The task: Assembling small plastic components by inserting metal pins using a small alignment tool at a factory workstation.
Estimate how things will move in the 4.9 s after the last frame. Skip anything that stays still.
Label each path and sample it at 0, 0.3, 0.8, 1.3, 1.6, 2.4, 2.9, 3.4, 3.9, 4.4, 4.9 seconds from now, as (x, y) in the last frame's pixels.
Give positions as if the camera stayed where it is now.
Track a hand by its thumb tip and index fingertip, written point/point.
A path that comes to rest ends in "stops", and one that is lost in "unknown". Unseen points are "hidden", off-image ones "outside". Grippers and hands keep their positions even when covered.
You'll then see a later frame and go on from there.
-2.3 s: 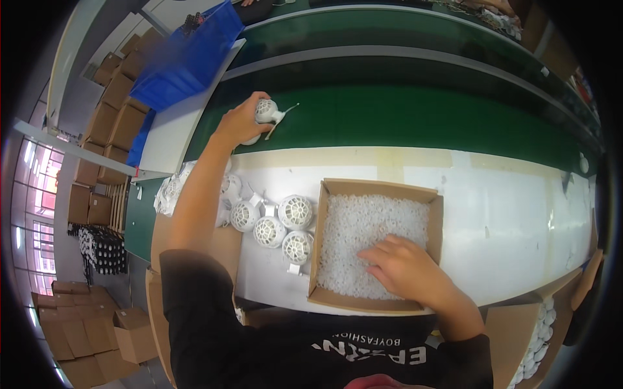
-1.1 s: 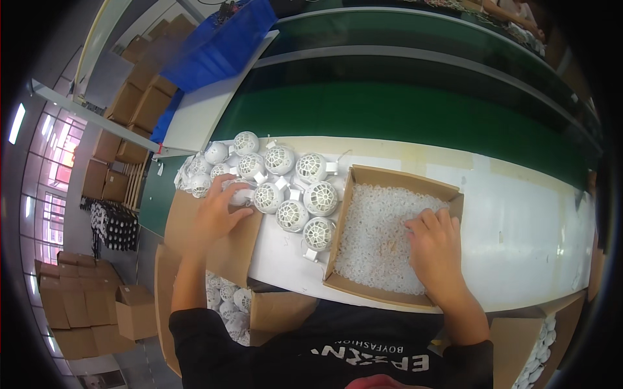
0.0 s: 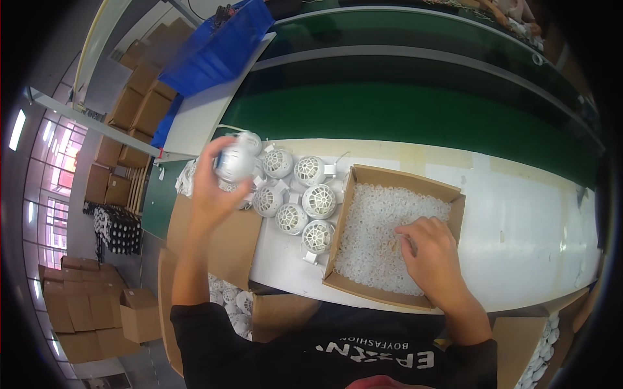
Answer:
white round mini fan head: (235, 163) (346, 198) (399, 205) (381, 206) (378, 209) (389, 218) (395, 227) (395, 235) (395, 247) (391, 243) (397, 232)
left hand: (246, 178)/(231, 140) (347, 221)/(363, 175) (373, 238)/(388, 187) (372, 230)/(362, 152) (363, 194)/(377, 161) (388, 232)/(383, 217) (392, 242)/(393, 213) (391, 254)/(402, 224) (383, 223)/(399, 207) (397, 242)/(406, 197) (393, 285)/(414, 199)
right hand: (408, 241)/(404, 238) (406, 232)/(405, 220) (423, 223)/(426, 210) (410, 239)/(416, 218) (406, 240)/(415, 215) (399, 239)/(407, 221) (401, 233)/(411, 211) (402, 239)/(410, 215) (405, 238)/(413, 219) (405, 234)/(414, 203) (403, 243)/(421, 209)

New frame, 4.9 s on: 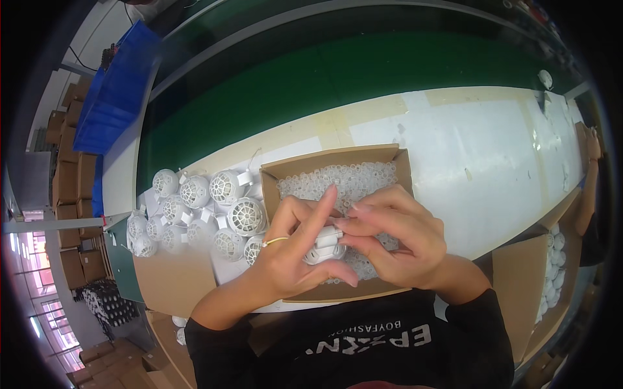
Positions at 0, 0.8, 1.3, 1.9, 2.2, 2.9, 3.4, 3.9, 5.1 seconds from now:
white round mini fan head: (323, 245) (336, 260) (346, 270) (313, 238) (313, 222) (290, 216) (291, 207) (299, 216) (302, 273)
left hand: (355, 284)/(338, 188) (365, 295)/(364, 222) (273, 299)/(299, 173) (312, 227)/(323, 193) (285, 196)/(304, 182) (296, 205)/(285, 189) (295, 189)/(275, 177) (314, 206)/(297, 180) (303, 264)/(312, 221)
right hand: (348, 238)/(351, 198) (335, 272)/(327, 245) (363, 304)/(348, 267) (353, 215)/(352, 199) (369, 207)/(359, 202) (359, 207)/(346, 197) (357, 206)/(358, 177) (344, 219)/(344, 186) (342, 251)/(327, 227)

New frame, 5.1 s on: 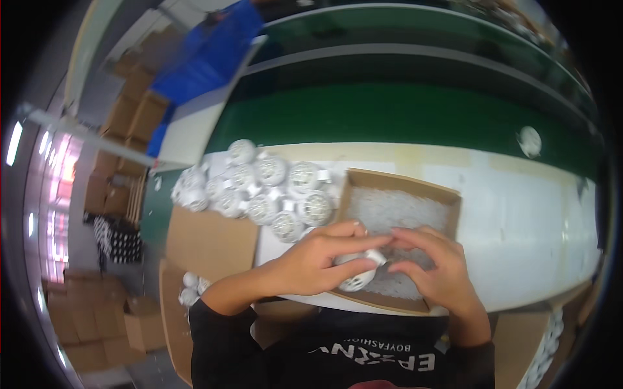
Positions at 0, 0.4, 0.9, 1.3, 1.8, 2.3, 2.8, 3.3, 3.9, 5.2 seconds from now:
white round mini fan head: (193, 179) (193, 179) (199, 172) (191, 166) (353, 252) (371, 251) (370, 247) (380, 269) (376, 277) (376, 276)
left hand: (357, 262)/(379, 228) (183, 282)/(175, 262) (205, 177)/(197, 161) (190, 155)/(185, 137) (342, 233)/(367, 206) (381, 255)/(393, 230) (391, 256)/(405, 211) (396, 281)/(420, 217) (399, 247)/(415, 214) (396, 254)/(415, 214)
right hand: (395, 262)/(394, 235) (413, 250)/(402, 236) (409, 250)/(396, 240) (409, 251)/(394, 237) (425, 226)/(431, 185) (428, 233)/(430, 197) (419, 236)/(427, 208) (411, 253)/(411, 227) (406, 258)/(422, 229) (416, 253)/(421, 221)

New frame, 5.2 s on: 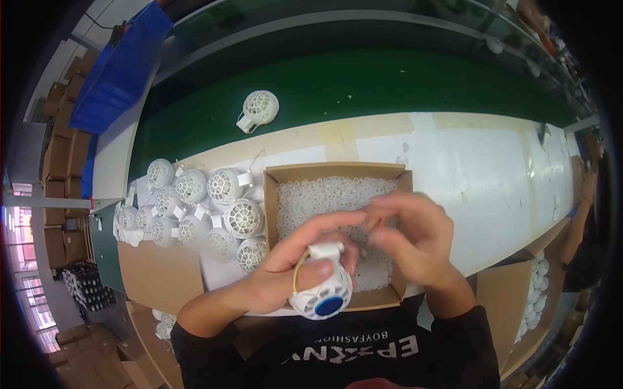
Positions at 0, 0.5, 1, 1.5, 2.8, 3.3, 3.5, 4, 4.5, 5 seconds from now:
white round mini fan head: (320, 290) (306, 268) (282, 263) (295, 228) (312, 237) (314, 236) (313, 236) (314, 237) (323, 251) (320, 275)
left hand: (332, 269)/(351, 208) (288, 234)/(318, 187) (235, 219)/(280, 189) (266, 198)/(273, 199) (328, 235)/(327, 225) (321, 233)/(321, 227) (323, 241)/(325, 232) (340, 254)/(324, 214) (351, 276)/(343, 193) (331, 255)/(342, 204)
right hand: (359, 255)/(356, 221) (356, 239)/(346, 226) (347, 234)/(335, 221) (353, 234)/(337, 216) (355, 234)/(357, 201) (355, 246)/(353, 216) (357, 249)/(357, 216) (353, 242)/(363, 200) (352, 235)/(364, 210) (355, 244)/(356, 232)

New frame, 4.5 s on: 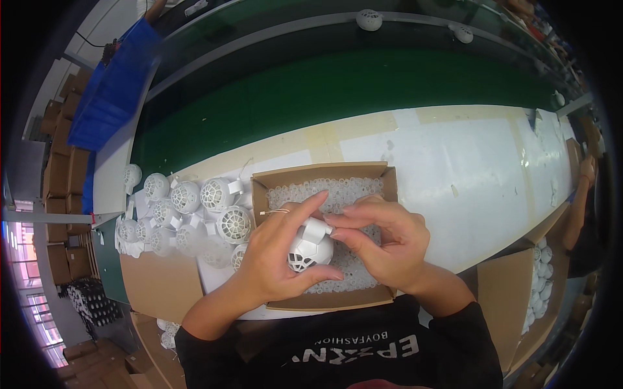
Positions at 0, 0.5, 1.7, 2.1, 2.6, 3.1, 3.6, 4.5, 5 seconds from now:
white round mini fan head: (310, 249) (308, 272) hidden hidden hidden hidden hidden hidden hidden
white round mini fan head: (128, 230) (128, 230) (128, 230) (131, 229) (148, 249) (285, 244) (310, 267) (311, 286) (320, 282)
left hand: (340, 273)/(325, 192) (315, 252)/(327, 204) (162, 317)/(147, 301) (140, 231)/(131, 214) (135, 241)/(137, 201) (312, 258)/(300, 200) (325, 284)/(326, 233) (300, 252)/(316, 242) (315, 255)/(314, 241)
right hand: (338, 232)/(345, 207) (341, 241)/(338, 229) (356, 228)/(333, 219) (339, 230)/(318, 221) (332, 238)/(314, 225) (339, 229)/(343, 190) (337, 232)/(340, 180) (337, 257)/(340, 249) (343, 251)/(339, 229)

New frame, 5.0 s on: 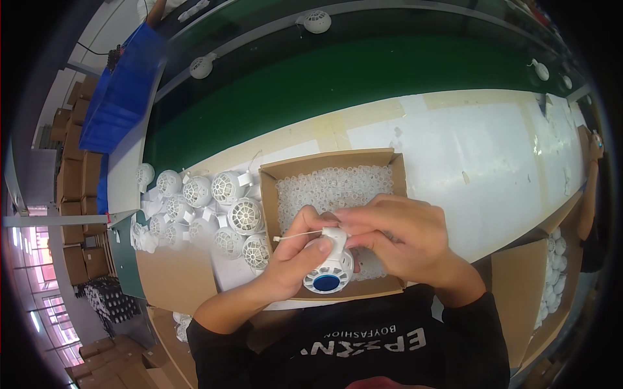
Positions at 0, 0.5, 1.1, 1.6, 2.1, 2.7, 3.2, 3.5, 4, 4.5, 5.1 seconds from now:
white round mini fan head: (327, 269) (327, 265) (303, 244) (279, 226) (294, 221) (293, 221) (291, 210) (299, 212) (315, 226) (318, 232) (326, 246)
left hand: (323, 243)/(323, 229) (320, 239)/(328, 223) (277, 225)/(303, 175) (285, 226)/(288, 183) (323, 245)/(304, 182) (329, 240)/(309, 185) (321, 223)/(302, 175) (327, 224)/(312, 177) (348, 246)/(322, 175) (335, 239)/(324, 179) (360, 268)/(327, 180)
right hand: (351, 238)/(345, 215) (351, 229)/(340, 210) (367, 202)/(352, 184) (371, 199)/(352, 185) (368, 205)/(357, 199) (359, 208)/(358, 205) (352, 203)/(350, 192) (344, 212)/(345, 181) (345, 210)/(346, 179) (345, 216)/(348, 184) (349, 224)/(337, 218)

